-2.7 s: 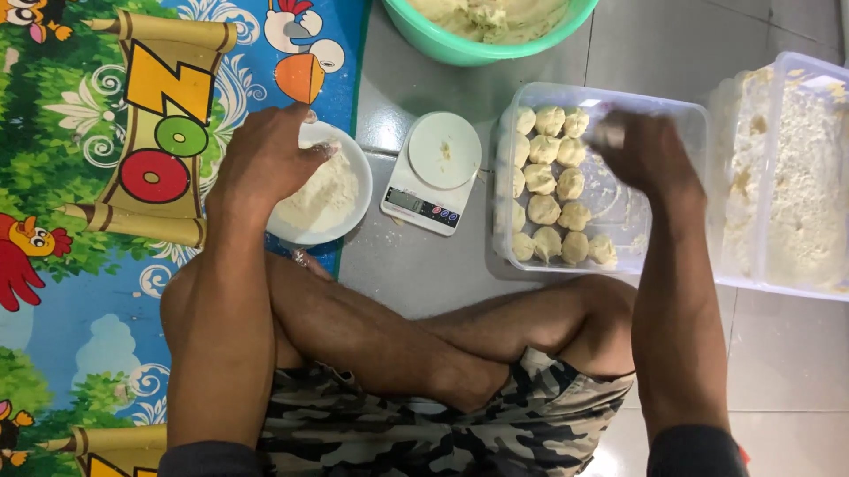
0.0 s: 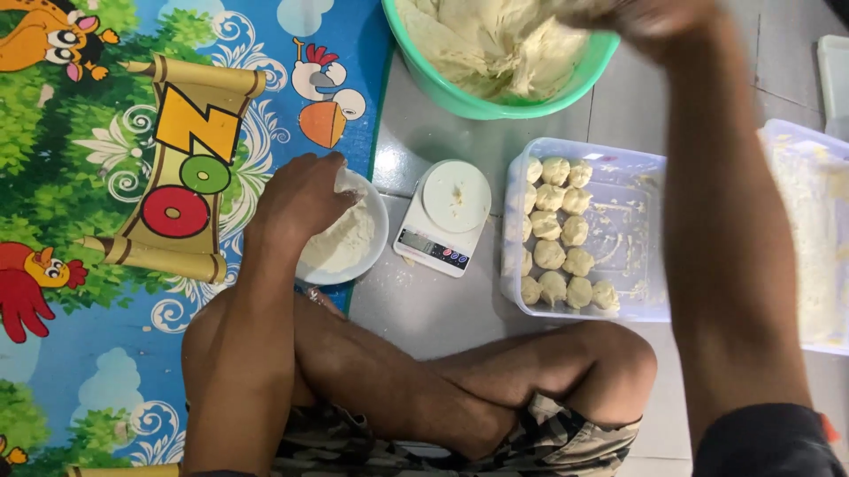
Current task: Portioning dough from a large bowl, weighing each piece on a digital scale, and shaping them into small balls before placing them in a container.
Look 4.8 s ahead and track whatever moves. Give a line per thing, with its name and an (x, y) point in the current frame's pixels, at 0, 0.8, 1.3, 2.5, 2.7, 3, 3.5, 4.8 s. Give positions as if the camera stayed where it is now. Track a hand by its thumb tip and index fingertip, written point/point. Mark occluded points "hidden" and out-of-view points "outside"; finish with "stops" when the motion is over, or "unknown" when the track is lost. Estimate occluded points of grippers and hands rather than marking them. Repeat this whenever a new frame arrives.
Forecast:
pale dough portion: (578, 11) (571, 45) (623, 33) (458, 200) (460, 195) stops
left hand: (356, 194)/(340, 169) (359, 197)/(342, 179) (362, 198)/(345, 180) (360, 204)/(347, 172) (360, 204)/(347, 172) (360, 205)/(348, 173) (362, 204)/(348, 179) (339, 193)/(323, 161)
right hand: (558, 35)/(554, 15) (568, 59)/(576, 40) (644, 66)/(640, 19) (472, 195)/(475, 181) (463, 197)/(474, 182) (466, 208)/(470, 174) (491, 182)/(487, 131) (515, 190)/(524, 169)

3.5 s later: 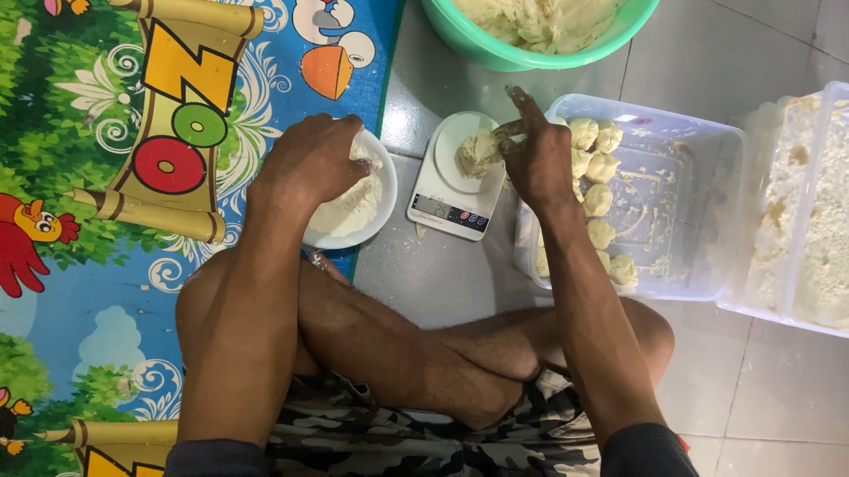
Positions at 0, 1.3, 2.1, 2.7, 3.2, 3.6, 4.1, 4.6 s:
pale dough portion: (479, 152) (478, 152) (479, 153) (521, 139) (469, 160) (443, 171) (452, 169) (448, 165)
left hand: (368, 165)/(353, 135) (343, 151)/(326, 114) (349, 153)/(329, 112) (353, 155)/(336, 117) (458, 156)/(442, 98) (463, 202)/(464, 154) (446, 171)/(448, 145) (467, 181)/(456, 153)
right hand: (511, 145)/(511, 86) (538, 155)/(550, 132) (483, 162)/(481, 137) (515, 139)/(533, 127) (474, 166)/(484, 147) (449, 186)/(447, 168) (465, 186)/(478, 164) (464, 181)/(474, 173)

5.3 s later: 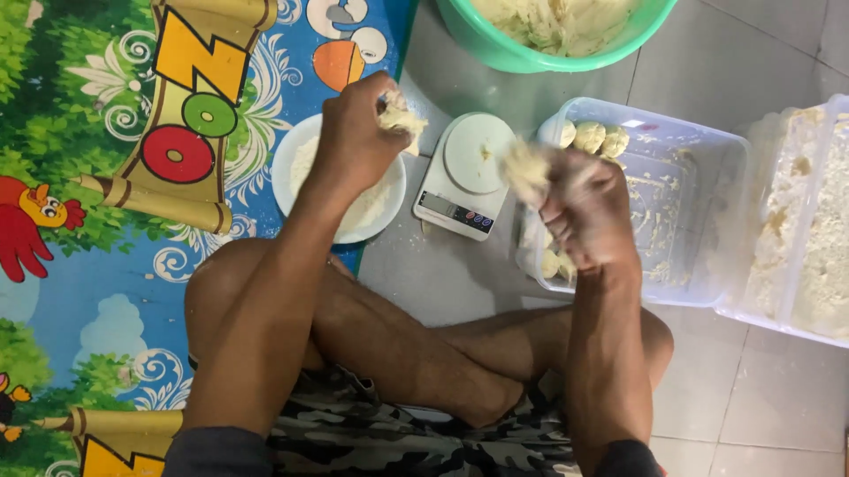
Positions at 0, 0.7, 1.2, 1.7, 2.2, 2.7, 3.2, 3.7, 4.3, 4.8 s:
pale dough portion: (401, 123) (359, 128) (363, 129) (367, 131) (358, 138) (353, 164) (348, 175) (366, 167) (341, 184) (331, 187)
ragged scrap of dough: (527, 168) outside hidden hidden hidden hidden hidden hidden hidden hidden
left hand: (408, 132)/(388, 115) (350, 149)/(350, 131) (350, 156)/(351, 140) (370, 149)/(364, 130) (378, 157)/(337, 113) (338, 140)/(328, 73) (318, 130)/(324, 118) (352, 153)/(330, 93) (334, 67)/(314, 18) (345, 75)/(328, 36)
right hand: (534, 179)/(550, 209) (538, 10)/outside (583, 20)/outside outside/(633, 18) (341, 173)/(366, 133) (363, 187)/(358, 158) (347, 191)/(360, 198) (362, 197)/(366, 157) (335, 195)/(347, 169) (360, 192)/(331, 166)

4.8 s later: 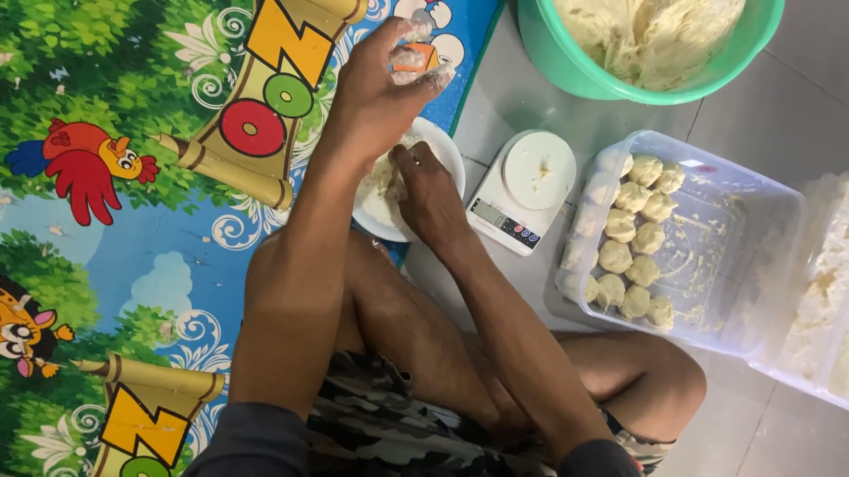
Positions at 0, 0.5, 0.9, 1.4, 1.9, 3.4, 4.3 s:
pale dough portion: (394, 179) (395, 183) (395, 178) (396, 179) (397, 181) (401, 167) (419, 164)
left hand: (445, 73)/(434, 34) (447, 73)/(435, 32) (450, 72)/(438, 37) (457, 75)/(445, 43) stops
right hand: (419, 188)/(398, 158) (396, 185)/(393, 175) (415, 188)/(395, 171) (405, 187)/(386, 165) (414, 181)/(389, 167) (406, 177)/(408, 164) (408, 177)/(407, 117)

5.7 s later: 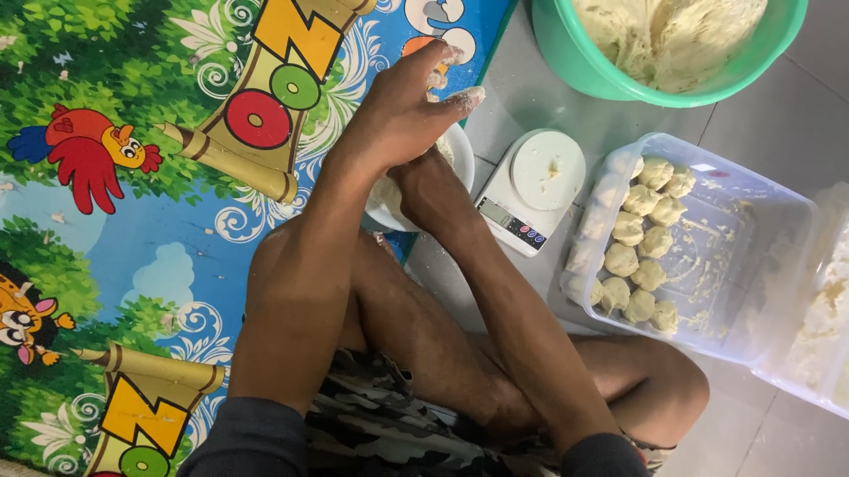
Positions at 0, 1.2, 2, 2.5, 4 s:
left hand: (473, 92)/(462, 54) (468, 78)/(454, 42) stops
right hand: (416, 179)/(404, 182) (419, 165)/(397, 127) (412, 155)/(406, 133) (383, 174)/(402, 139) (409, 170)/(407, 161)

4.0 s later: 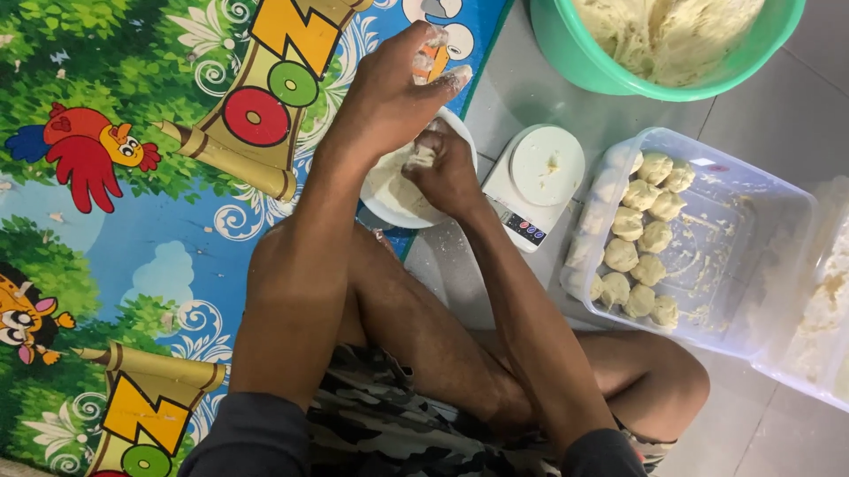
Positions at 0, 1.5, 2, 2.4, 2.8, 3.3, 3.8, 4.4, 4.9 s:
pale dough portion: (422, 156) (427, 144) (413, 163) (430, 149) (423, 164) (439, 145) (434, 148) (416, 166) (439, 152)
right hand: (407, 166)/(405, 157) (421, 159)/(401, 128) (404, 173)/(395, 159) (404, 160)/(405, 118) (409, 147)/(402, 145) (423, 130)/(404, 133) (418, 173)/(412, 125) (422, 154)/(405, 171) (405, 170)/(419, 147)

